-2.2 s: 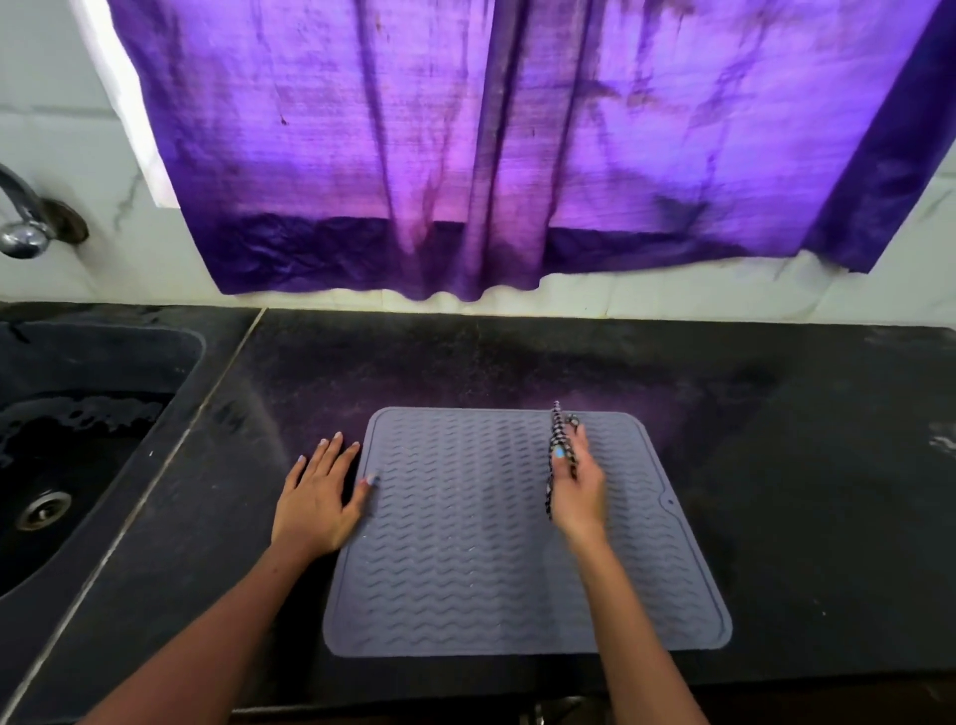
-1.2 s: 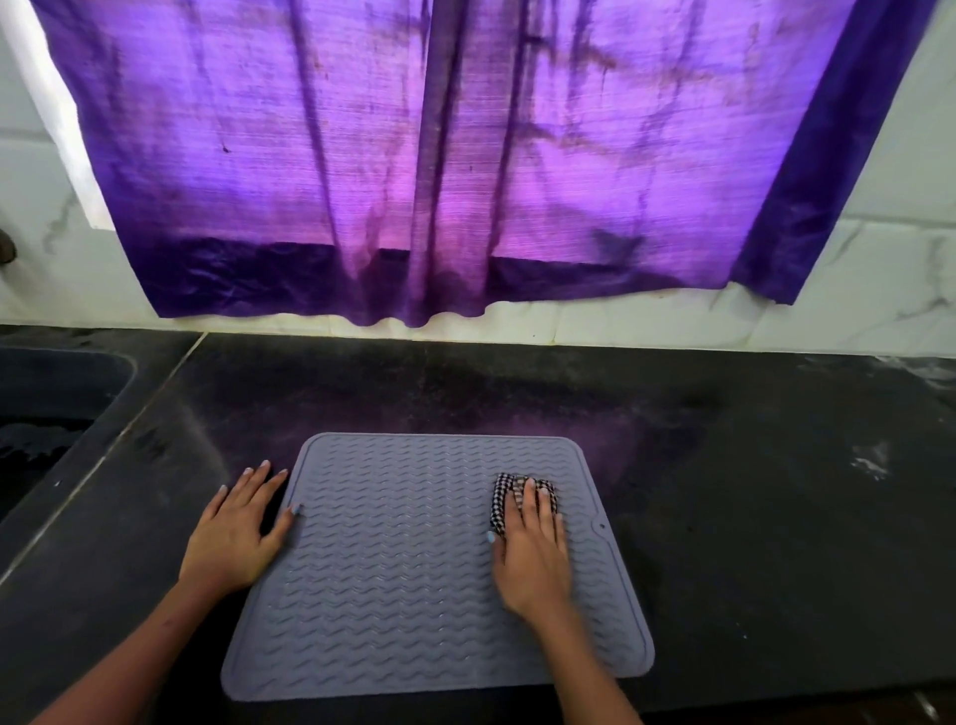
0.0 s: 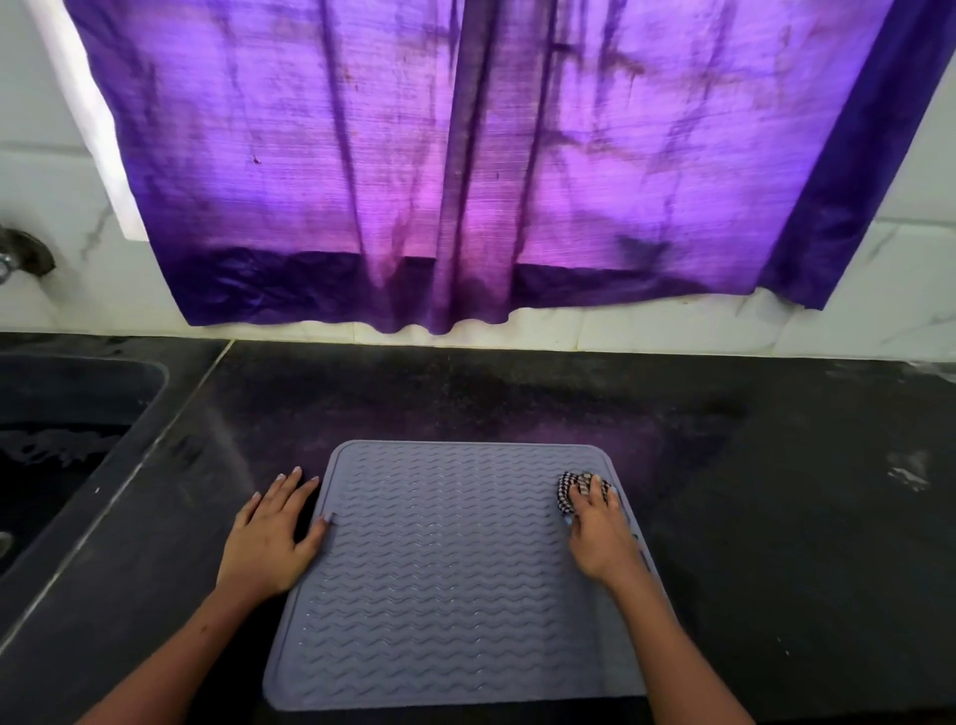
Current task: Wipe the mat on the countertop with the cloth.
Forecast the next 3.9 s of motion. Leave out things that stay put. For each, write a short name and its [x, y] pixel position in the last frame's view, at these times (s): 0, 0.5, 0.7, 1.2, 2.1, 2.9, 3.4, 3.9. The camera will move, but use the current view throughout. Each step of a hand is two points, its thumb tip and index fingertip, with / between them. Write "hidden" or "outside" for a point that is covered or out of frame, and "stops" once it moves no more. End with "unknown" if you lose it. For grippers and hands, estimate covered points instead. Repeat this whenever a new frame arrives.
black and white checkered cloth: [584, 493] [614, 529] [614, 526] [624, 566] [645, 584] [535, 543] [516, 513] [450, 519]
right hand: [574, 515]/[573, 476] [599, 558]/[615, 508] [597, 555]/[608, 506] [608, 599]/[618, 542] [619, 613]/[634, 562] [517, 567]/[533, 518] [512, 510]/[521, 481] [446, 542]/[443, 505]

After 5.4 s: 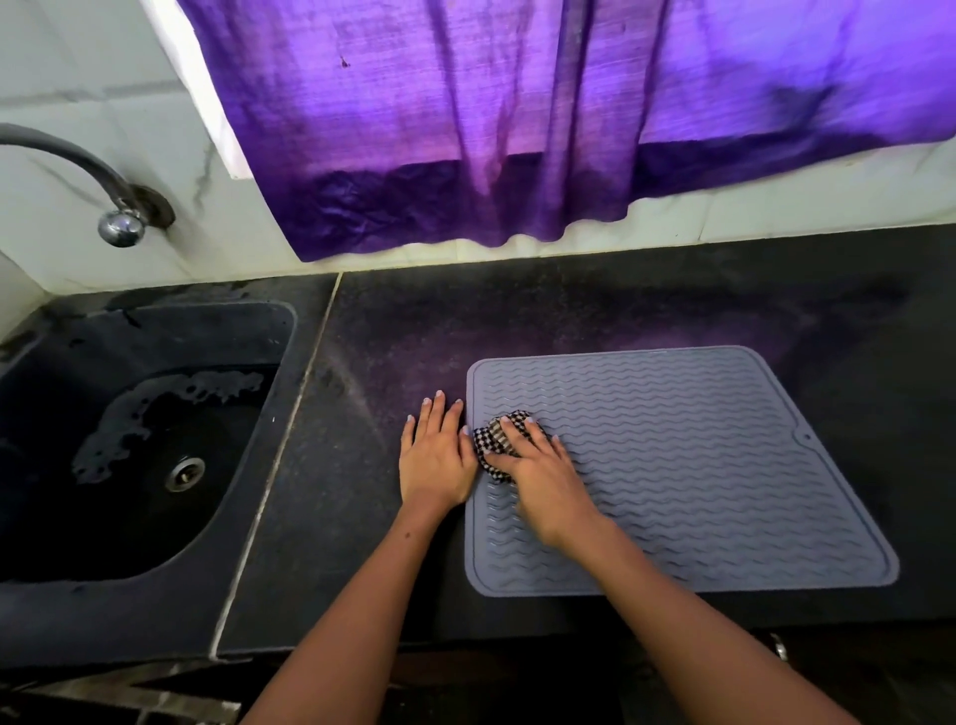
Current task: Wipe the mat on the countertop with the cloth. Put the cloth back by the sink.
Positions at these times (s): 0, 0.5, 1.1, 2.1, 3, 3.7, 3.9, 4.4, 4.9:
black and white checkered cloth: [503, 442] [561, 446] [663, 399] [722, 373] [277, 416] [53, 361] [43, 328] [57, 308] [45, 305]
left hand: [465, 428]/[455, 398] [467, 429]/[455, 400] [468, 428]/[455, 400] [468, 427]/[455, 401] [244, 410]/[246, 401] [30, 349]/[33, 345] [28, 338]/[19, 316] [50, 310]/[40, 313] [63, 321]/[33, 297]
right hand: [530, 479]/[481, 431] [582, 479]/[538, 429] [677, 428]/[647, 374] [718, 408]/[704, 364] [294, 408]/[275, 400] [38, 367]/[25, 355] [38, 322]/[21, 319] [73, 308]/[51, 296] [69, 320]/[50, 297]

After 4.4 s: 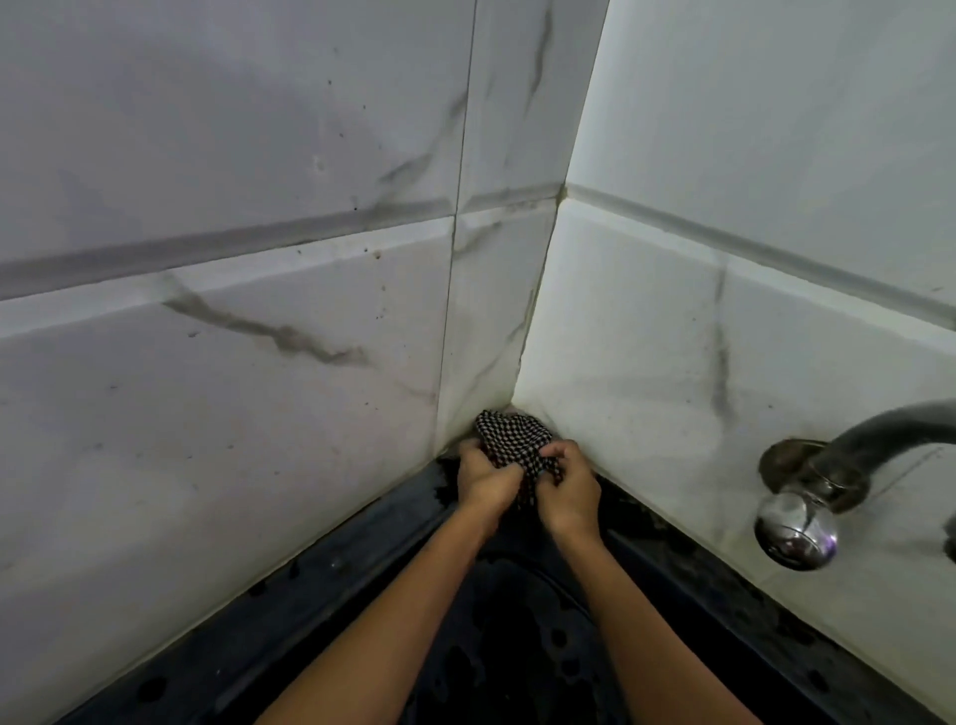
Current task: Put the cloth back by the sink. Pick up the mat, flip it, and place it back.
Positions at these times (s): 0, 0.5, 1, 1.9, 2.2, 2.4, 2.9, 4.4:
left hand: [523, 465]/[502, 446] [523, 486]/[511, 427] [535, 517]/[517, 449] unknown
right hand: [547, 479]/[540, 453] [530, 489]/[527, 439] [584, 548]/[601, 488] unknown

